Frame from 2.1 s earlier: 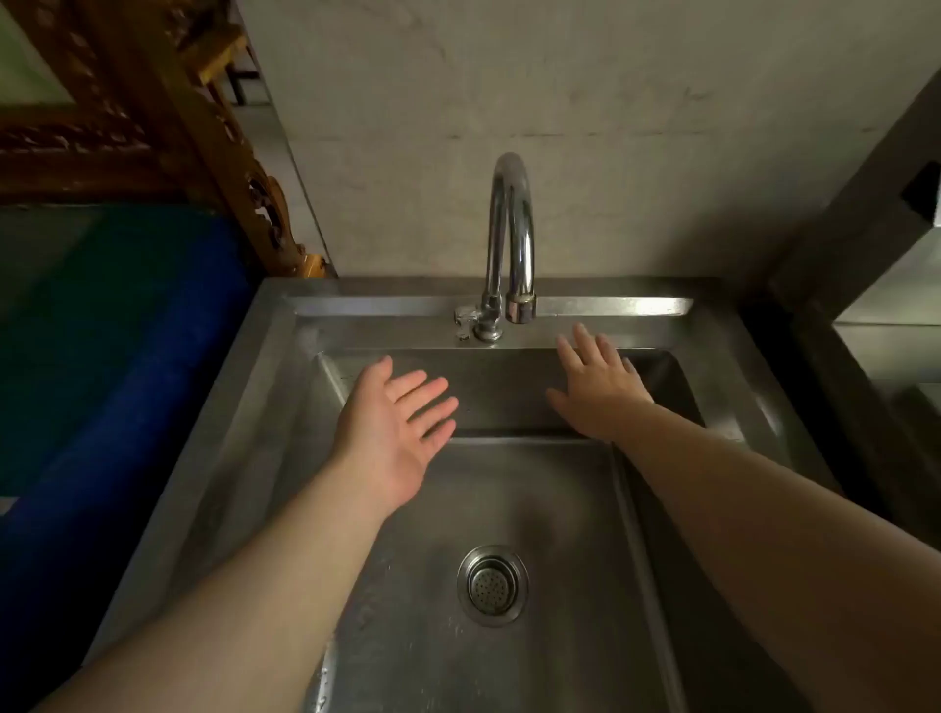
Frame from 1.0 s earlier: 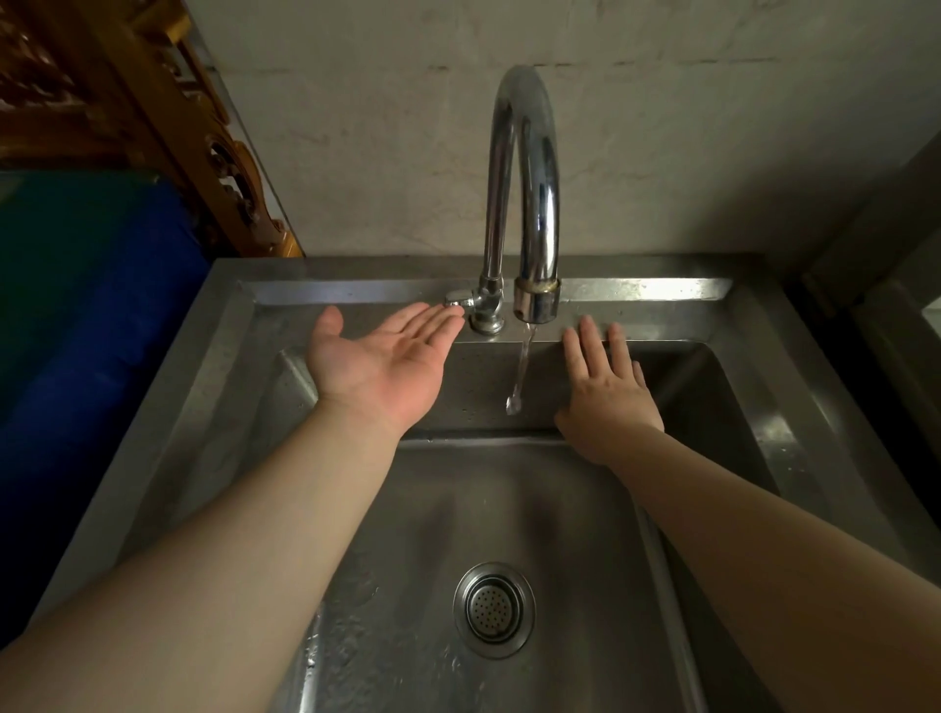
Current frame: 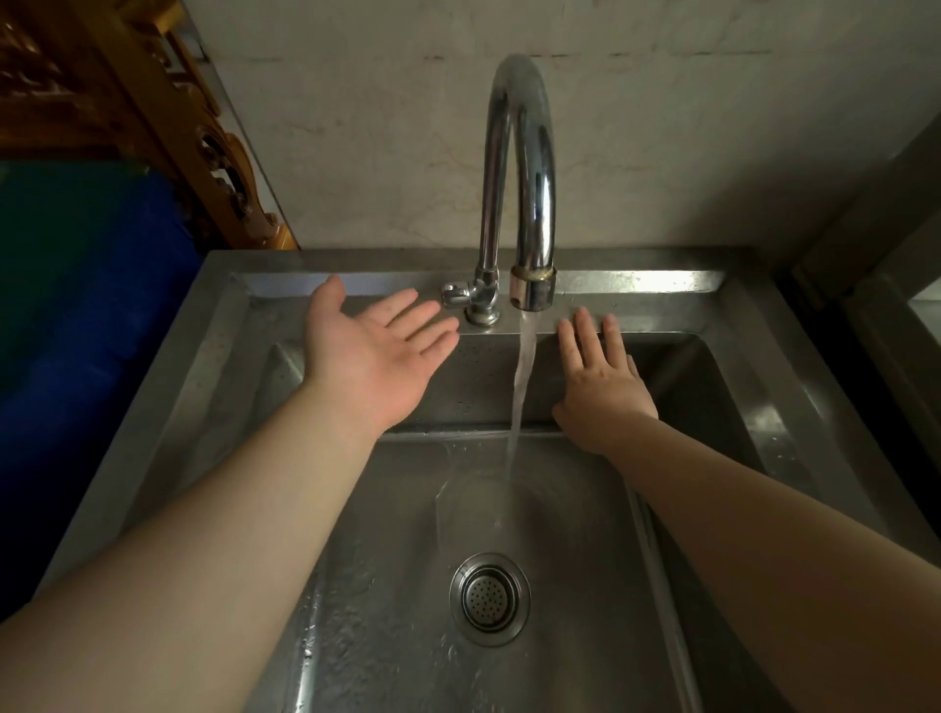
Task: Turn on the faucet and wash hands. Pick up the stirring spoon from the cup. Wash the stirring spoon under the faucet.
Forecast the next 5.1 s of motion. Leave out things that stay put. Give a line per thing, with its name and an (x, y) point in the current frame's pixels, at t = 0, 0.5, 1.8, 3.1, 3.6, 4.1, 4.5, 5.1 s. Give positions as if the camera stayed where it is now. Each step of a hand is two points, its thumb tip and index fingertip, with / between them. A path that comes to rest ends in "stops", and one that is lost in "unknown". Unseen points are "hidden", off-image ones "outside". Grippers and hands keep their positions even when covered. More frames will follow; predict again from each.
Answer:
twisted metal stirring spoon with fork end: hidden hidden hidden hidden outside hidden outside (675, 605)
left hand: (352, 276)/(426, 295) (356, 397)/(371, 374) unknown
right hand: (563, 398)/(569, 316) (571, 426)/(588, 349) unknown

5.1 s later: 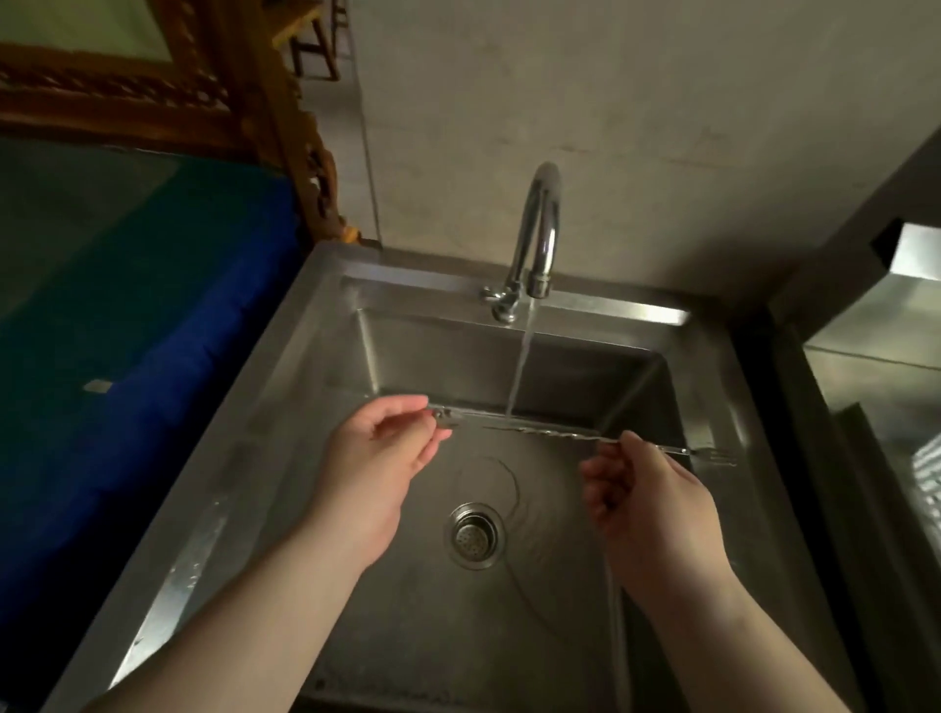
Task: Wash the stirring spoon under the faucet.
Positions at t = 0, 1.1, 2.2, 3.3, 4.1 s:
twisted metal stirring spoon with fork end: (581, 437) (536, 382) (520, 402) (510, 360) (514, 397)
left hand: (430, 421)/(429, 405) (528, 362)/(525, 357) (514, 334)/(519, 349) (471, 336)/(474, 336) (508, 427)/(512, 432)
right hand: (618, 433)/(596, 444) (529, 369)/(514, 374) (520, 392)/(501, 400) (559, 386)/(559, 403) (527, 352)/(522, 361)

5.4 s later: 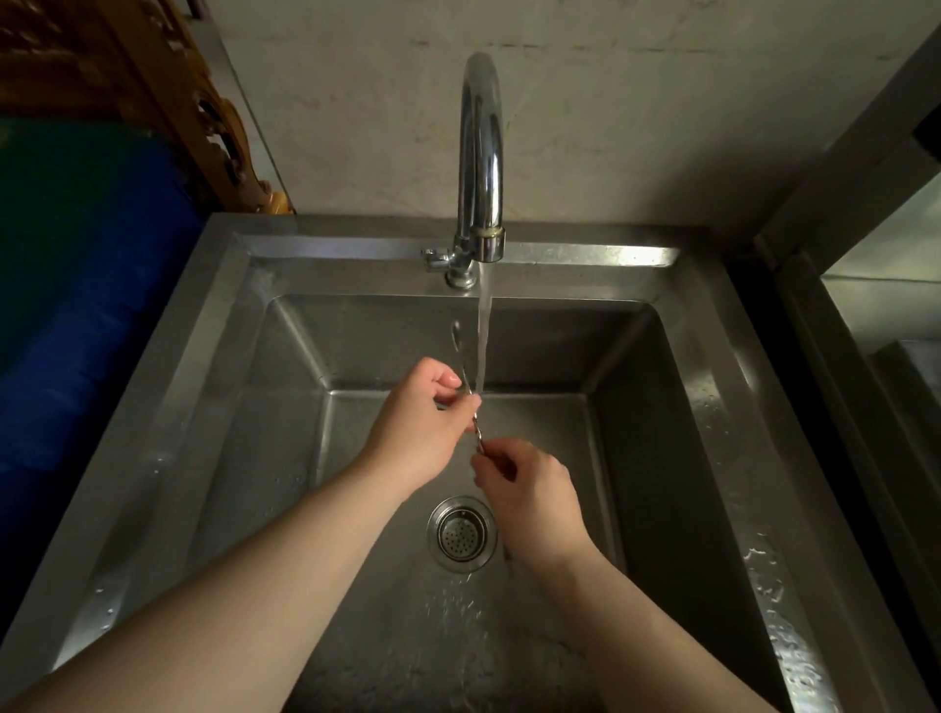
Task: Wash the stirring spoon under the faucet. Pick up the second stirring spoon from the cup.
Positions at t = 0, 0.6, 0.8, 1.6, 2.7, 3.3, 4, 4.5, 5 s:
twisted metal stirring spoon with fork end: (478, 432) (493, 513) (503, 531) (521, 553) (513, 559) stops
left hand: (472, 394)/(459, 388) (319, 442)/(283, 396) (316, 443)/(282, 397) (313, 446)/(284, 401) (266, 435)/(259, 392) unknown
right hand: (477, 456)/(471, 454) (498, 525)/(489, 530) (512, 541)/(503, 545) (526, 562)/(529, 565) (433, 527)/(424, 525) outside outside outside outside

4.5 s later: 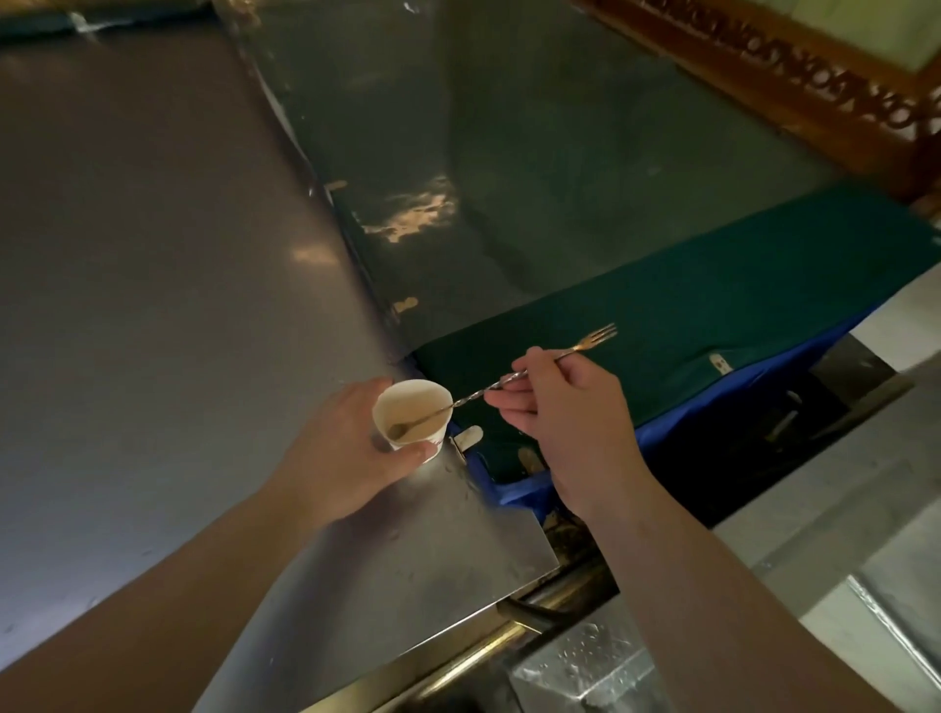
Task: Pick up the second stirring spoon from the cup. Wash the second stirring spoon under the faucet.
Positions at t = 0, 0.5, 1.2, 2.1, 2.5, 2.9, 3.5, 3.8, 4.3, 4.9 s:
twisted metal stirring spoon with fork end: (503, 382) (534, 407) outside outside outside outside outside outside outside outside
left hand: (437, 451)/(412, 396) (437, 448)/(418, 400) (726, 439)/(718, 409) outside outside outside outside outside outside outside
right hand: (532, 355)/(509, 366) (571, 387)/(543, 388) outside outside outside outside outside outside outside outside

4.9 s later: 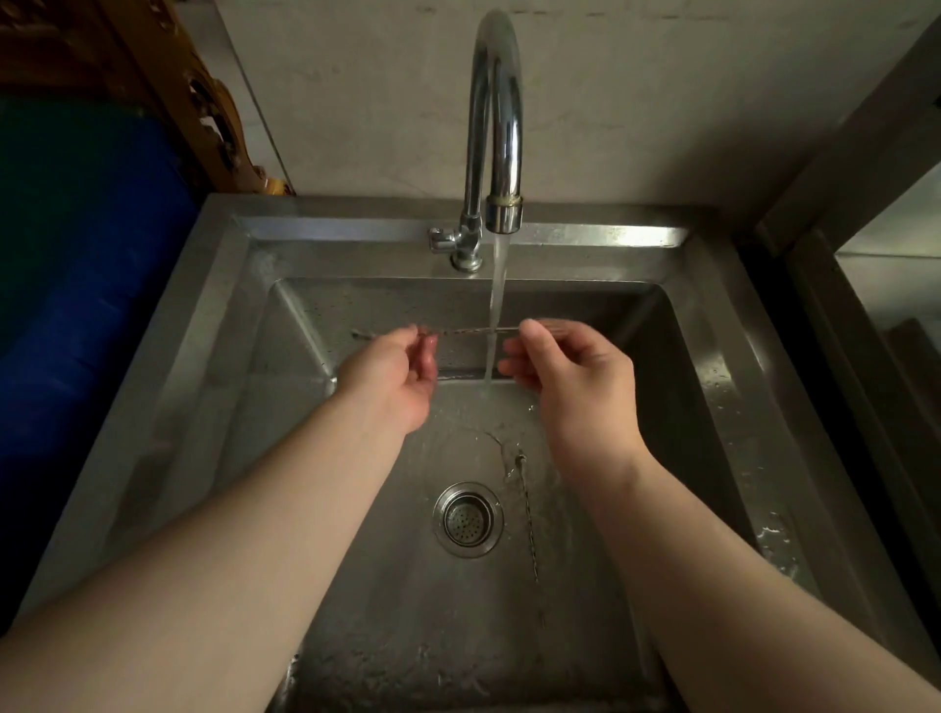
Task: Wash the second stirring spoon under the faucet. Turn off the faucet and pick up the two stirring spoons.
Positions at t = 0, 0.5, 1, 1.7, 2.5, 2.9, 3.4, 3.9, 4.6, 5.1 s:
twisted metal stirring spoon with fork end: (473, 331) (498, 385) (504, 366) (471, 451) (500, 527) (503, 531) (498, 542) stops
left hand: (422, 330)/(426, 331) (509, 403)/(516, 402) (474, 363)/(470, 358) (433, 388)/(430, 360) (296, 427)/(285, 398) (297, 428)/(287, 401) (297, 429)/(287, 408) (305, 427)/(286, 404) stops
right hand: (528, 326)/(518, 332) (492, 300)/(481, 316) (545, 353)/(541, 351) (473, 452)/(470, 463) (506, 538)/(501, 537) (519, 544)/(511, 539) (377, 447)/(385, 398) (400, 292)/(405, 221) (408, 337)/(402, 289) (419, 357)/(411, 329)

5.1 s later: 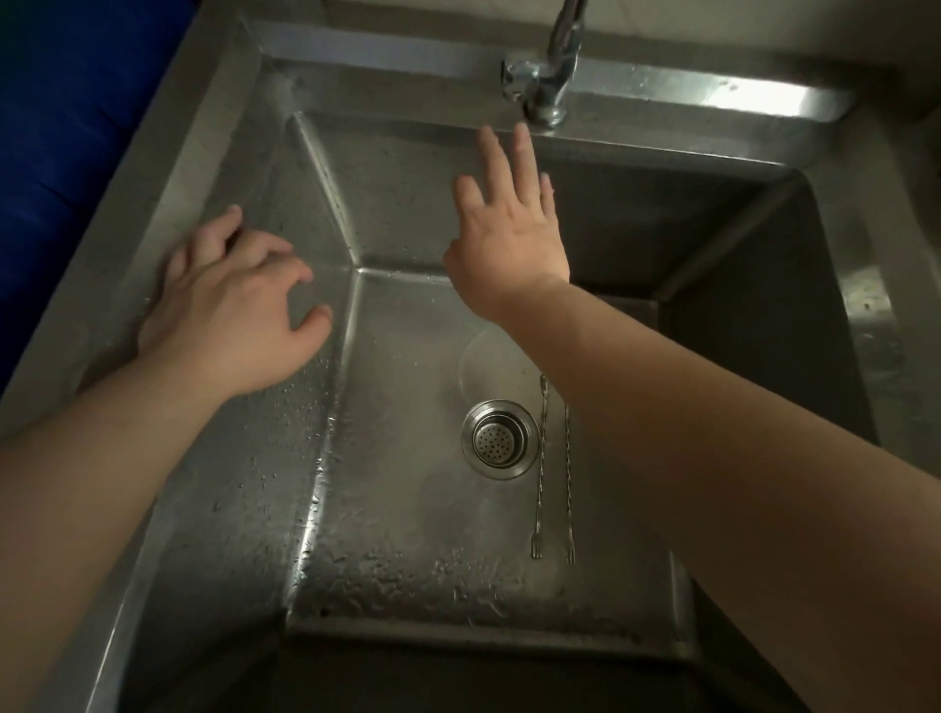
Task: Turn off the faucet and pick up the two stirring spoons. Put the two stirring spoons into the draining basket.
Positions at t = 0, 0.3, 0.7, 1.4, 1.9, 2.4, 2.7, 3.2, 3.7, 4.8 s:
twisted metal stirring spoon with fork end: (568, 469) (568, 469) (573, 462) (574, 467) (562, 469) (649, 349) hidden hidden hidden outside
twisted metal stirring spoon with fork end: (541, 466) (541, 466) (548, 460) (538, 457) (516, 454) (546, 335) hidden hidden hidden outside
left hand: (329, 307)/(310, 277) (372, 333)/(349, 295) (544, 470)/(535, 465) (524, 479)/(524, 480) (507, 472)/(498, 472) (524, 379)/(512, 381) (825, 50)/(800, 63) unknown
right hand: (471, 232)/(463, 195) (530, 336)/(539, 297) (568, 460)/(573, 453) (580, 482)/(574, 480) (562, 473)/(560, 476) (599, 383)/(609, 397) outside unknown

